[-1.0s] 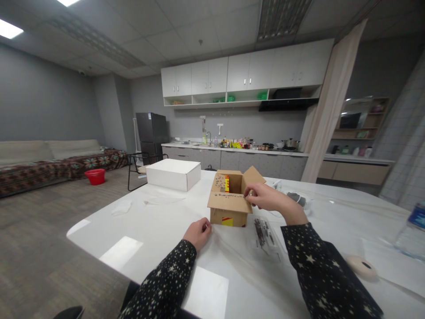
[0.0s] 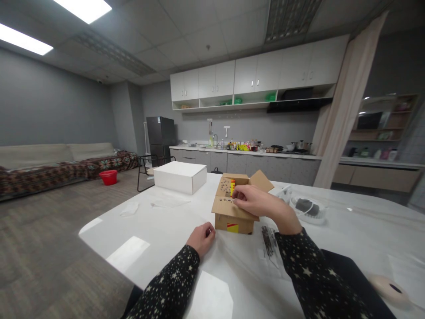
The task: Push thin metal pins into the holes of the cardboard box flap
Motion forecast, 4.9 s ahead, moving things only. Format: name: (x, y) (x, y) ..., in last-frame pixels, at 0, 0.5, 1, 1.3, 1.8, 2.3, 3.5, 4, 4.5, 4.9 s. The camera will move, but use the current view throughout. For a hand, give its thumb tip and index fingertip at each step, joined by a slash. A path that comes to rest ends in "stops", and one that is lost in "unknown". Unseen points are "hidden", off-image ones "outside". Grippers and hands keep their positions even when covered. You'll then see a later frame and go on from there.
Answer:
left hand: (212, 233)/(214, 236) (214, 233)/(215, 236) (217, 232)/(217, 236) (217, 233)/(217, 236) (216, 234)/(216, 237) (215, 234)/(216, 237) (214, 234)/(216, 238) (216, 230)/(216, 233) (219, 219)/(218, 218) (220, 218)/(219, 220)
right hand: (236, 201)/(234, 201) (225, 196)/(220, 195) (227, 198)/(224, 198) (227, 199)/(225, 200) stops

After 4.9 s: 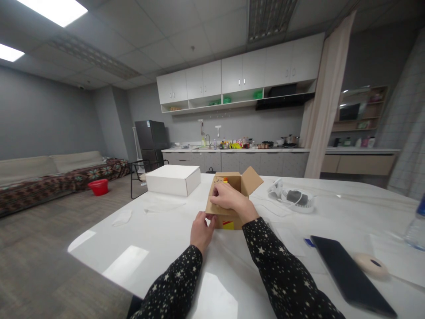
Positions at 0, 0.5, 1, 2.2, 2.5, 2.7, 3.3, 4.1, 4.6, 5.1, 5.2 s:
left hand: (213, 217)/(212, 219) (214, 217)/(216, 218) (212, 215)/(206, 208) (205, 215)/(205, 205) (204, 216)/(204, 205) (203, 216)/(204, 205) (201, 217)/(202, 207) (207, 223)/(207, 208) (204, 221)/(203, 207) (192, 217)/(195, 213) (192, 217)/(196, 215)
right hand: (214, 199)/(216, 201) (214, 199)/(215, 200) (215, 198)/(215, 200) (210, 188)/(213, 193) (209, 187)/(210, 192) (208, 185)/(210, 191) (207, 183)/(210, 188) (208, 179)/(209, 184) (202, 179)/(202, 185) (187, 245)/(183, 245) (193, 263)/(191, 263)

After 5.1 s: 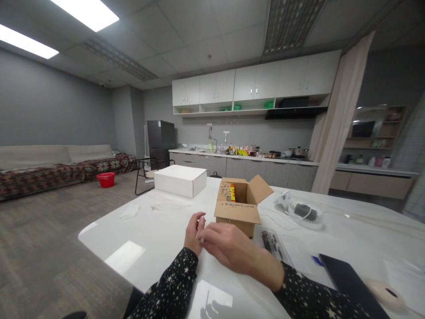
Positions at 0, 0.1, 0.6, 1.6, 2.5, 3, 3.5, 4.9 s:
left hand: (204, 218)/(206, 216) (203, 219)/(206, 217) (209, 222)/(213, 223) (214, 226)/(215, 232) (216, 227)/(216, 234) stops
right hand: (205, 244)/(200, 244) (207, 263)/(204, 263) (214, 263)/(215, 265) (214, 262)/(208, 262) (219, 262)/(211, 263) (223, 207)/(221, 208) (223, 201)/(221, 206) (228, 203)/(225, 206)

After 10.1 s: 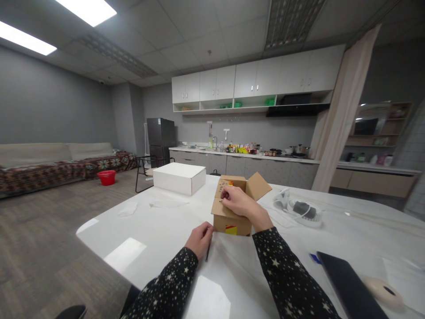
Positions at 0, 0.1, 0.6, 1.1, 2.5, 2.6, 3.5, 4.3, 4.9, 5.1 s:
right hand: (226, 200)/(223, 200) (226, 200)/(223, 199) (228, 193)/(222, 194) (226, 192)/(223, 196) (220, 184)/(223, 188) (217, 189)/(219, 193) (222, 241)/(219, 246) (226, 258)/(222, 264) (221, 259)/(216, 264) (220, 259)/(213, 264)

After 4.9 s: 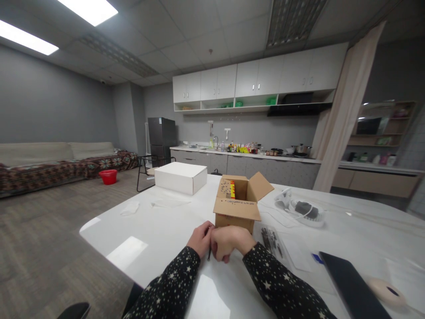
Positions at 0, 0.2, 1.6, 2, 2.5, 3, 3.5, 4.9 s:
left hand: (214, 228)/(215, 235) (214, 228)/(215, 234) (221, 244)/(219, 239) (219, 244)/(219, 241) (218, 243)/(219, 242) (216, 243)/(219, 243) (217, 242)/(218, 243) (215, 238)/(218, 239)
right hand: (224, 258)/(219, 263) (223, 258)/(216, 263) (231, 221)/(227, 224) (225, 202)/(221, 205) (221, 204)/(215, 202) (216, 206)/(210, 200) (220, 203)/(214, 204) (229, 201)/(226, 203)

